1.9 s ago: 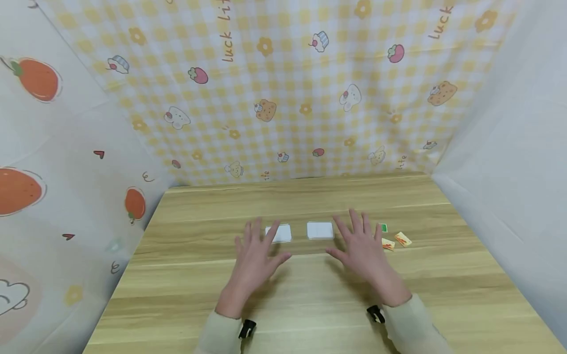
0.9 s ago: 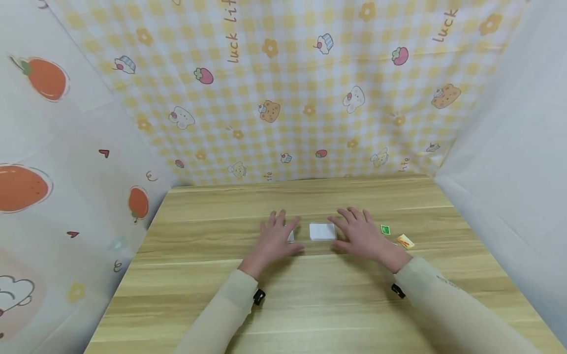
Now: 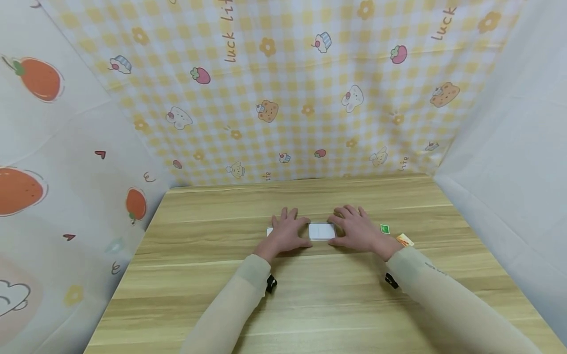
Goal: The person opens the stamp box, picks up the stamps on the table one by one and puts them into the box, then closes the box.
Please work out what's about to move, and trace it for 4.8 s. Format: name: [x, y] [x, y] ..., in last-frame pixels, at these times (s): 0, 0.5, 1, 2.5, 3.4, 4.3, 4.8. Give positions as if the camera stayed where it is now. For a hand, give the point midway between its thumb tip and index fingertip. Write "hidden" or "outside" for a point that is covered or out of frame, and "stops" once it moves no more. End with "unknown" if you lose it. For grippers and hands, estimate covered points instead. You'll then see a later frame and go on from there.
clear plastic box lid: [322, 230] [321, 232] [321, 232] [321, 231] [321, 216] [322, 209] [321, 209]
right hand: [326, 232] [325, 234] [325, 235] [325, 234] [324, 215] [322, 208] [321, 208]

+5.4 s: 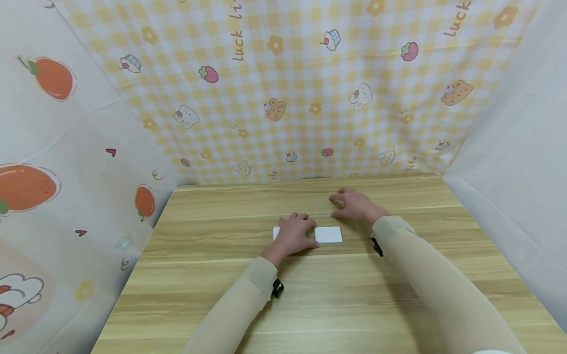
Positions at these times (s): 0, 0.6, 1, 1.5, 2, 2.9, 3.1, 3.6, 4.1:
left hand: [316, 237] [316, 237] [316, 236] [316, 235] [315, 232] [303, 229] [299, 230] [283, 235] [274, 235]
right hand: [329, 207] [328, 206] [328, 205] [330, 204] [330, 202] [310, 211] [305, 215] [296, 227] [290, 234]

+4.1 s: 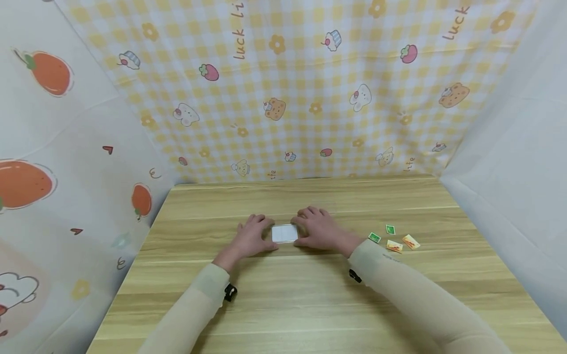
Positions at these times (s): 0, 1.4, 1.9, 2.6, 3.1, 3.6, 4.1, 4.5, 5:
clear plastic box lid: [284, 232] [285, 232] [285, 230] [288, 219] [286, 209] stops
right hand: [289, 233] [289, 234] [291, 231] [294, 219] [290, 208] [289, 204] [289, 208] stops

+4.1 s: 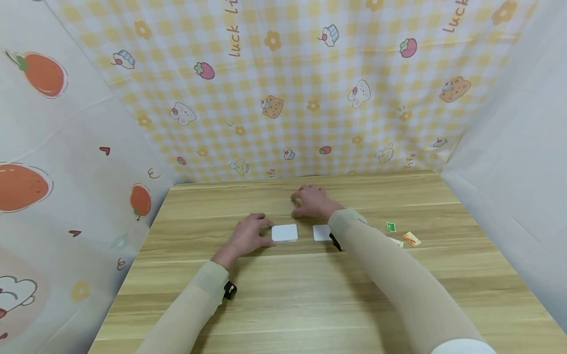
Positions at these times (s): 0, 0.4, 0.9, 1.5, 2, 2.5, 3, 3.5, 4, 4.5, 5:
right hand: [288, 207] [288, 207] [288, 207] [289, 207] [292, 203] [297, 202] [309, 207] [330, 212] [352, 219] [366, 228] [371, 235]

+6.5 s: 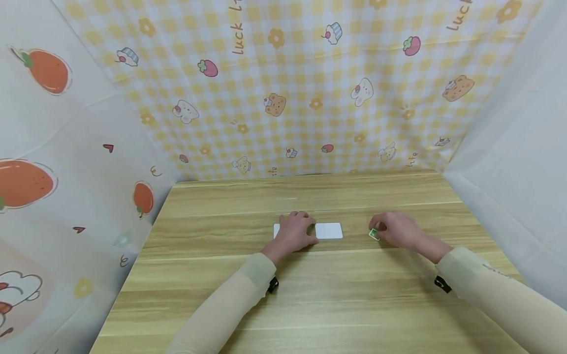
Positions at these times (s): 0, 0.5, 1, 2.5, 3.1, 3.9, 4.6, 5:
green stamp: [374, 234] [373, 232] [369, 231] [346, 226] [331, 226] [321, 230] stops
right hand: [371, 234] [373, 231] [368, 229] [345, 224] [330, 225] [322, 229] stops

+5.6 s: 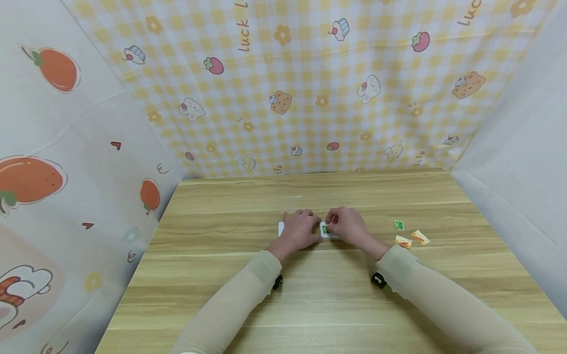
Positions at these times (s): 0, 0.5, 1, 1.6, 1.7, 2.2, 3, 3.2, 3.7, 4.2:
right hand: [327, 227] [327, 225] [334, 220] [368, 214] [374, 213] [392, 214] [395, 224] stops

